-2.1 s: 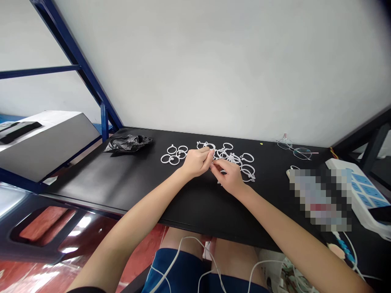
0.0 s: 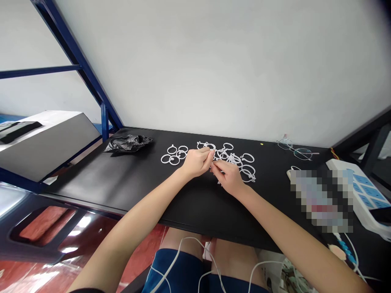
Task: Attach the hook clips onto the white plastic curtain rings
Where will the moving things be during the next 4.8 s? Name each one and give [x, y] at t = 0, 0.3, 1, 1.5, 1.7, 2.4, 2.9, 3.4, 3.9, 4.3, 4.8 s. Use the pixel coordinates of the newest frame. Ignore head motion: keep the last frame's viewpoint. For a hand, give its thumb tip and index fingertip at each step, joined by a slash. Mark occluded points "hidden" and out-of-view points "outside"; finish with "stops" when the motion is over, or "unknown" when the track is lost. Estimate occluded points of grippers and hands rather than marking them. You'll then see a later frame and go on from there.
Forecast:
white plastic curtain ring: [209, 158] [204, 151] hidden hidden hidden hidden hidden hidden hidden hidden hidden
left hand: [213, 151]/[209, 162] [212, 151]/[205, 159] [206, 153]/[197, 158] [204, 157]/[196, 159] [204, 158]/[196, 158] [204, 158]/[197, 158] [204, 158]/[197, 157] [205, 158]/[199, 156] [208, 160]/[206, 158] [202, 156]/[204, 158] [203, 158]/[205, 158]

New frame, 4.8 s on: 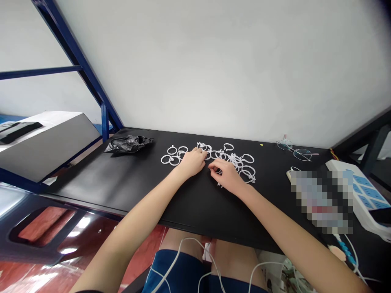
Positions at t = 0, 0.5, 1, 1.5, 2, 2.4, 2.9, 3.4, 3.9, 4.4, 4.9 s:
white plastic curtain ring: [205, 151] [210, 153] [214, 155] [216, 157] [216, 158] [216, 158] [216, 159] [216, 158] [216, 158] [214, 158] [212, 158]
white plastic curtain ring: hidden hidden [218, 154] [218, 154] [220, 157] [222, 156] [223, 156] [224, 155] [224, 157] [228, 158] [230, 158]
left hand: [203, 158]/[204, 159] [210, 157]/[208, 159] [213, 160]/[211, 163] [215, 163]/[216, 163] [216, 165]/[219, 161] [217, 166]/[218, 163] [219, 162]/[215, 163] [218, 160]/[213, 162] [215, 161]/[214, 161] [212, 158]/[212, 160] [209, 157]/[209, 159]
right hand: [214, 169]/[209, 171] [214, 166]/[210, 167] [216, 161]/[216, 152] [218, 161]/[217, 152] [223, 159]/[217, 154] [226, 157]/[220, 154] [226, 156]/[221, 154] [228, 155]/[222, 152] stops

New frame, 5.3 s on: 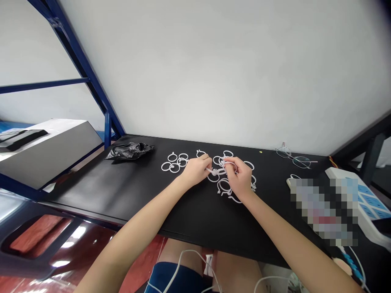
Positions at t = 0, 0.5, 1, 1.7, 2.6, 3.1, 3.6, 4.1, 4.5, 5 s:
white plastic curtain ring: [229, 164] [232, 163] [239, 163] [237, 164] [227, 161] [230, 165] [228, 163] [226, 166] stops
left hand: [208, 166]/[208, 169] [207, 167]/[205, 170] [208, 168]/[207, 170] [224, 177]/[220, 172] [222, 171]/[221, 158] [219, 173]/[212, 153] [228, 173]/[232, 159] [222, 168]/[225, 164] [222, 171]/[228, 166] [224, 173]/[231, 169]
right hand: [229, 164]/[223, 161] [235, 161]/[230, 159] [242, 159]/[238, 157] [239, 160]/[235, 159] [228, 161]/[226, 160] [232, 159]/[232, 159] [226, 162]/[229, 163] [228, 159]/[227, 164] [223, 160]/[222, 169] [230, 161]/[224, 172]

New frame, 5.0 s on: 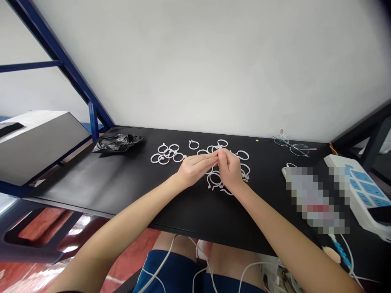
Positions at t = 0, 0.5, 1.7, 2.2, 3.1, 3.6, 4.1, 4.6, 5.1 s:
white plastic curtain ring: [218, 157] [218, 158] [222, 163] [217, 168] [215, 167] [215, 165] [205, 153] [176, 145] [176, 146]
left hand: [214, 164]/[221, 159] [211, 166]/[219, 163] [219, 172]/[222, 168] [219, 169]/[207, 174] [215, 168]/[203, 175] [215, 167]/[204, 175] [201, 152]/[192, 162] [174, 139]/[171, 149] [175, 141]/[174, 143]
right hand: [221, 150]/[215, 162] [222, 153]/[211, 161] [233, 143]/[219, 165] [228, 159]/[212, 169] [216, 163]/[214, 170] [219, 161]/[216, 173] [219, 157]/[212, 156] [223, 154]/[214, 154] [229, 147]/[224, 152]

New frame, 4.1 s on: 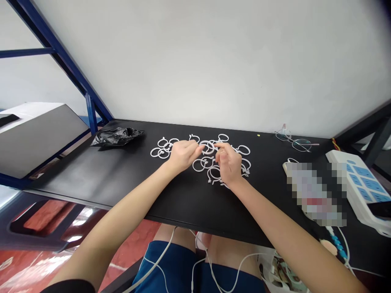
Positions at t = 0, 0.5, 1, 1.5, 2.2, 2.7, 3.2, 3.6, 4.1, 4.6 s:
white plastic curtain ring: [206, 147] [177, 139] [177, 140] hidden hidden hidden hidden hidden hidden hidden
white plastic curtain ring: [194, 139] [194, 139] [194, 139] [198, 140] [205, 138] [203, 142] [199, 143] [197, 142] [195, 144] [202, 142]
left hand: [202, 146]/[193, 156] [174, 133]/[172, 143] [175, 135]/[175, 137] [195, 145]/[201, 139] [196, 144]/[201, 138] [201, 146]/[203, 145] [201, 146]/[198, 148] [201, 140]/[198, 145] [201, 140]/[194, 147] [207, 143]/[197, 147]
right hand: [220, 151]/[212, 150] [225, 148]/[215, 148] [231, 141]/[225, 146] [233, 140]/[227, 145] [231, 142]/[225, 146] stops

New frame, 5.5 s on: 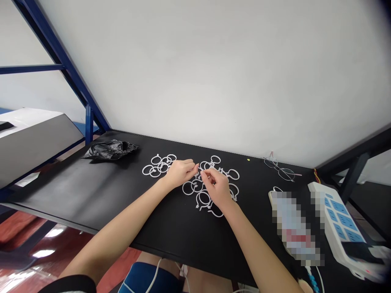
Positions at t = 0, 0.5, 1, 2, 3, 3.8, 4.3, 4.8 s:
left hand: [197, 165]/[188, 174] [200, 169]/[188, 173] [201, 171]/[193, 176] [203, 171]/[199, 173] [202, 171]/[199, 175] [203, 171]/[200, 175] [201, 168]/[201, 175] [199, 167]/[197, 177]

